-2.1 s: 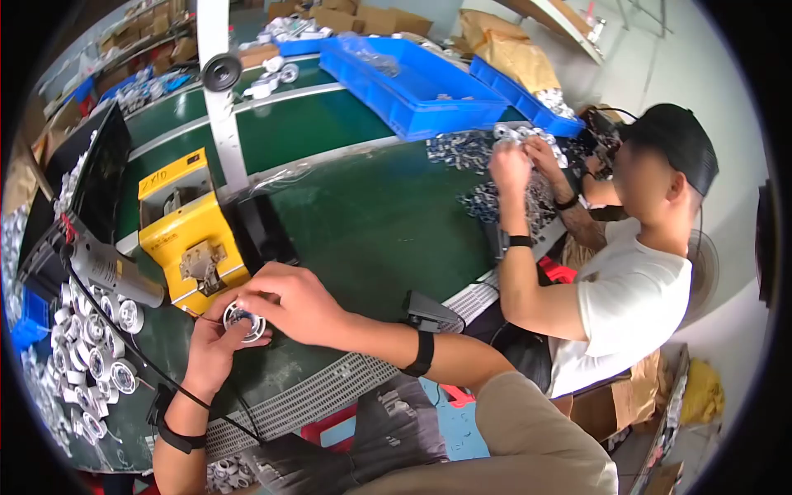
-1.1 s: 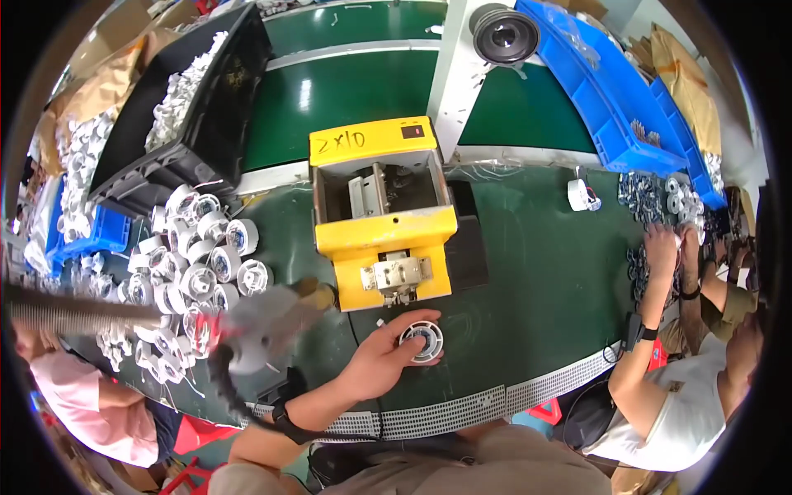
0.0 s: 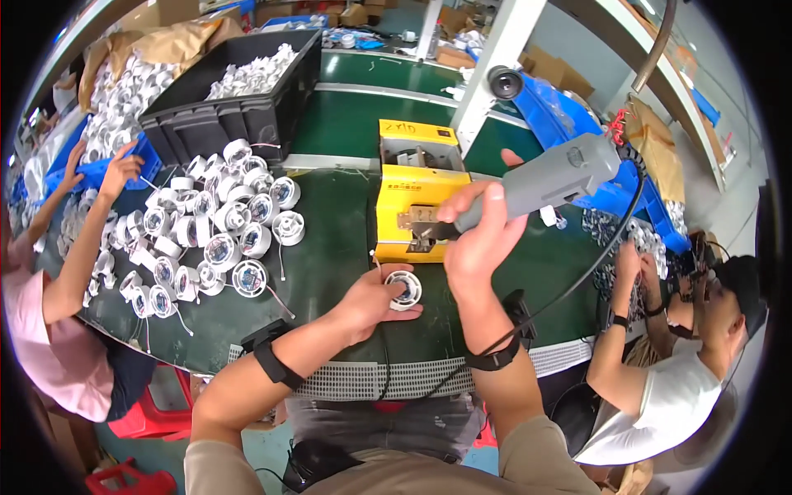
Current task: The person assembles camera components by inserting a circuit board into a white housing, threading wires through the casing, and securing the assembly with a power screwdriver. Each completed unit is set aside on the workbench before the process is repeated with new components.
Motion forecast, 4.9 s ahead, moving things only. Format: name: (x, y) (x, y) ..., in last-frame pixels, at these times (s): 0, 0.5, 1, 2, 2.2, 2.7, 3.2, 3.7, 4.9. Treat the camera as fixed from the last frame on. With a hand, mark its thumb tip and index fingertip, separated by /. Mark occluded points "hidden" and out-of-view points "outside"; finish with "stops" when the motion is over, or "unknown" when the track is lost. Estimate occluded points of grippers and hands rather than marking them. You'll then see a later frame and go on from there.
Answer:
gray power screwdriver: (535, 183) (507, 165) (512, 192) (476, 211) (488, 217) (371, 186) stops
round white camera housing: (402, 290) (400, 291) (400, 288) (401, 287) (404, 287) (280, 223) stops
round white camera housing: (548, 215) (548, 215) (548, 215) (548, 215) (548, 215) (548, 215) (521, 217) (413, 297) (396, 296)
left hand: (405, 284)/(412, 273) (401, 285)/(407, 271) (400, 281)/(406, 271) (402, 280)/(410, 270) (403, 280)/(408, 268) (297, 233)/(273, 194) (368, 294)/(358, 293) (412, 309)/(406, 287) (385, 263)/(408, 276)
right hand: (495, 182)/(502, 153) (466, 169)/(471, 153) (475, 198)/(476, 174) (440, 229)/(439, 205) (429, 241)/(431, 214) (518, 200)/(537, 192) (521, 221)/(530, 208) (424, 295)/(428, 269) (430, 308)/(437, 302)

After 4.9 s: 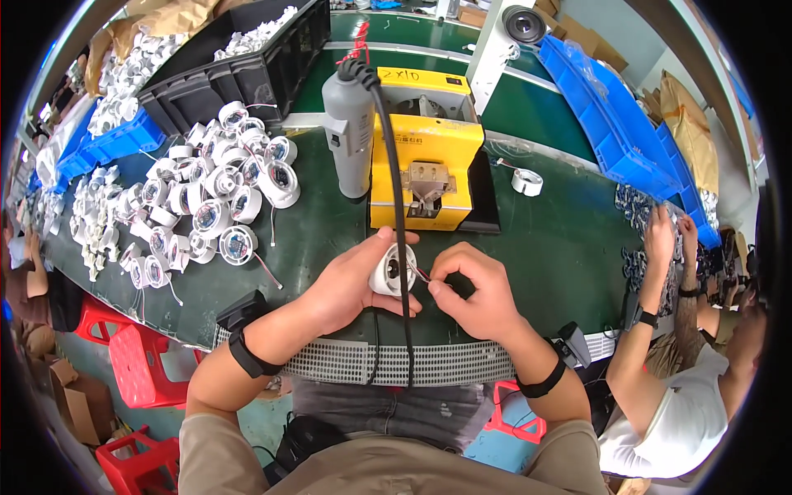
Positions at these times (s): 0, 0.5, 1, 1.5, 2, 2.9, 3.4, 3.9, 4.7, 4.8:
gray power screwdriver: (349, 134) (349, 134) (349, 134) (349, 134) (349, 134) (349, 134) (349, 134) (349, 134) (522, 111) (515, 109)
round white camera housing: (394, 270) (398, 267) (420, 258) (402, 262) (405, 260) (418, 281) (415, 274) (413, 269) (405, 265) (405, 266)
left hand: (383, 230)/(413, 247) (387, 232)/(419, 241) (414, 234)/(436, 223) (394, 248)/(417, 223) (390, 245)/(407, 210) (399, 257)/(423, 219) (415, 278)/(421, 239) (411, 266)/(424, 241) (407, 260)/(410, 247) (406, 260)/(409, 246)
right hand: (435, 286)/(443, 280) (433, 280)/(437, 279) (448, 254)/(448, 259) (424, 265)/(426, 260) (429, 275)/(424, 264) (417, 290)/(427, 255) (429, 275)/(423, 247) (421, 234)/(437, 202) (480, 114)/(490, 88) (477, 110)/(484, 91)

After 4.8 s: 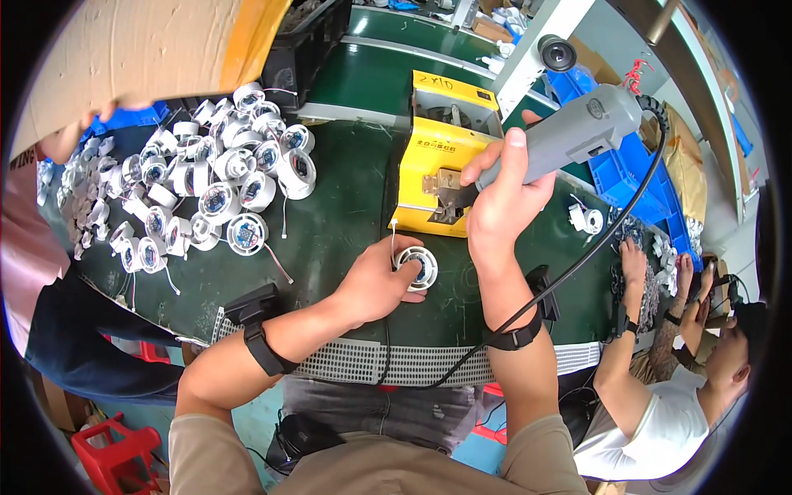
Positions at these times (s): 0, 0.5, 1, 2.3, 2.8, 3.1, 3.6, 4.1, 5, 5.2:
gray power screwdriver: (559, 139) (555, 136) (539, 199) (384, 149) stops
round white camera housing: (416, 269) (415, 268) (414, 267) (290, 206) stops
round white camera housing: hidden hidden hidden (529, 202) (414, 301) (399, 286) (406, 275) (414, 268) (416, 256) (425, 262)
left hand: (419, 263)/(420, 250) (419, 263)/(421, 251) (417, 259)/(419, 251) (374, 248)/(366, 236) (428, 263)/(446, 272) (400, 219)/(417, 262) (402, 223)/(435, 255) (406, 225)/(440, 243) (411, 245)/(430, 231) (424, 255)/(443, 229)
right hand: (519, 132)/(523, 113) (512, 133)/(513, 120) (489, 204)/(488, 175) (527, 212)/(541, 202) (419, 329)/(435, 275) (442, 285)/(434, 264) (436, 293)/(442, 302) (455, 270)/(455, 294) (459, 269)/(454, 264) (454, 268)/(446, 257)

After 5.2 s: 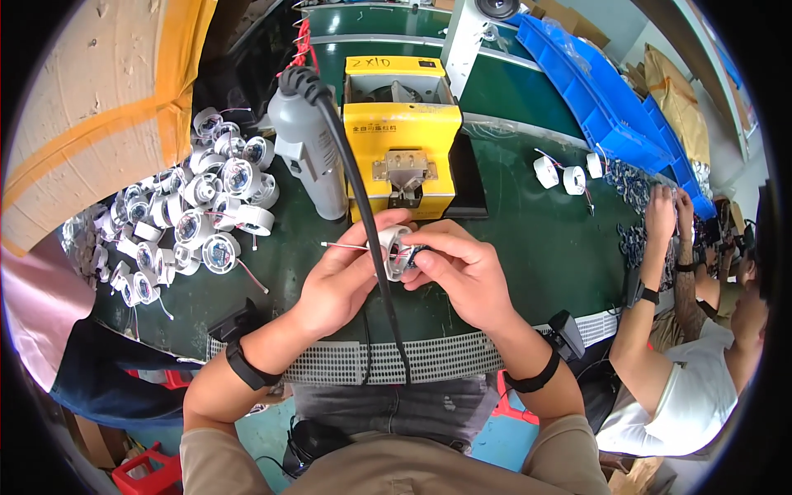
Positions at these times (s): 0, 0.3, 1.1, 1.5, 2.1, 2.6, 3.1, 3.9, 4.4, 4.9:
gray power screwdriver: (309, 148) (309, 148) (309, 148) (517, 92) (492, 87) (475, 153) (473, 157) (306, 138) stops
round white camera housing: (395, 252) (398, 257) (398, 256) (398, 256) (393, 254) (392, 253) (392, 254) (249, 181) (277, 158) (277, 158)
round white camera housing: (546, 172) (546, 172) (546, 172) (546, 172) (546, 172) hidden hidden hidden (449, 226) (391, 267)
left hand: (381, 247)/(402, 214) (386, 256)/(409, 213) (392, 263)/(405, 239) (393, 252)/(402, 233) (389, 249)/(398, 233) (389, 245)/(398, 235) (391, 247)/(398, 237) (264, 191)/(239, 160) (394, 271)/(406, 234) (392, 290)/(405, 234)
right hand: (419, 254)/(409, 244) (406, 267)/(412, 248) (317, 208)/(343, 154) (461, 93)/(471, 71) (439, 95)/(451, 83) (417, 174)/(423, 142) (417, 175)/(424, 143) (514, 158)/(533, 143) (441, 244)/(467, 228) (430, 252)/(418, 247)

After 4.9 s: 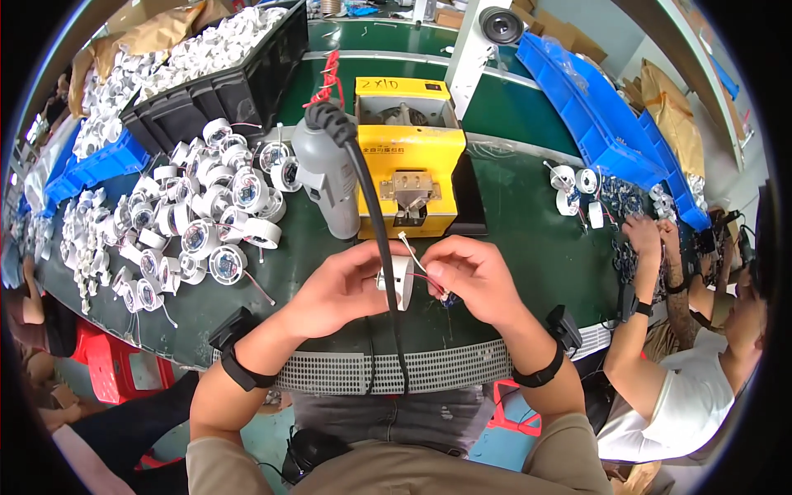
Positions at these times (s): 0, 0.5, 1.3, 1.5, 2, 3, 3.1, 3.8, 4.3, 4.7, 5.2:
gray power screwdriver: (328, 173) (328, 173) (328, 173) (328, 173) (328, 173) (328, 173) (341, 153) (514, 118) (512, 150) (477, 184) (475, 182)
round white camera housing: (397, 282) (396, 288) (392, 279) (396, 280) (396, 268) (390, 291) (392, 289) (387, 269) stops
left hand: (397, 304)/(409, 251) (380, 258)/(410, 258) (377, 249)/(403, 251) (379, 252)/(404, 250) (374, 255)/(397, 231) (392, 271)/(401, 252) (391, 269)/(401, 250) (386, 262)/(392, 250) (385, 260)/(391, 251) unknown
right hand: (433, 268)/(421, 263) (425, 301)/(440, 306) (410, 290)/(417, 290) (413, 280)/(417, 269) (418, 272)/(407, 255) (329, 212)/(362, 148) (319, 209)/(350, 146) (451, 118)/(465, 105) (447, 156)/(456, 136) (420, 197)/(430, 166) (403, 208)/(412, 180)

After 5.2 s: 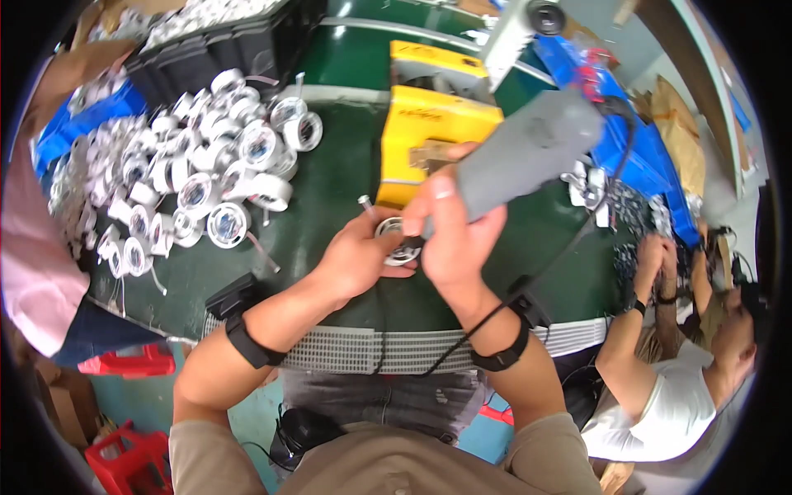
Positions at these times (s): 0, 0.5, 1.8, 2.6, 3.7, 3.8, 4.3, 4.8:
gray power screwdriver: (517, 158) (360, 109) (360, 109) (360, 109) (360, 109) (370, 114) (554, 105) (552, 106)
round white camera housing: (397, 241) (242, 144) (254, 150) stops
round white camera housing: (573, 192) (571, 190) (399, 244) (401, 240) (394, 262) (392, 268) (399, 245) (398, 243)
left hand: (399, 232)/(404, 224) (256, 152)/(203, 107) (405, 232)/(422, 219) (387, 217)/(409, 211) (405, 245)/(415, 226) (398, 243)/(409, 227) (398, 237)/(403, 225) (396, 234)/(400, 226)
right hand: (434, 178)/(442, 151) (560, 184)/(592, 173) (441, 263)/(448, 263) (443, 258)/(447, 238) (380, 201)/(422, 141) (336, 177)/(381, 113) (500, 97)/(513, 79) (487, 111)/(497, 97)

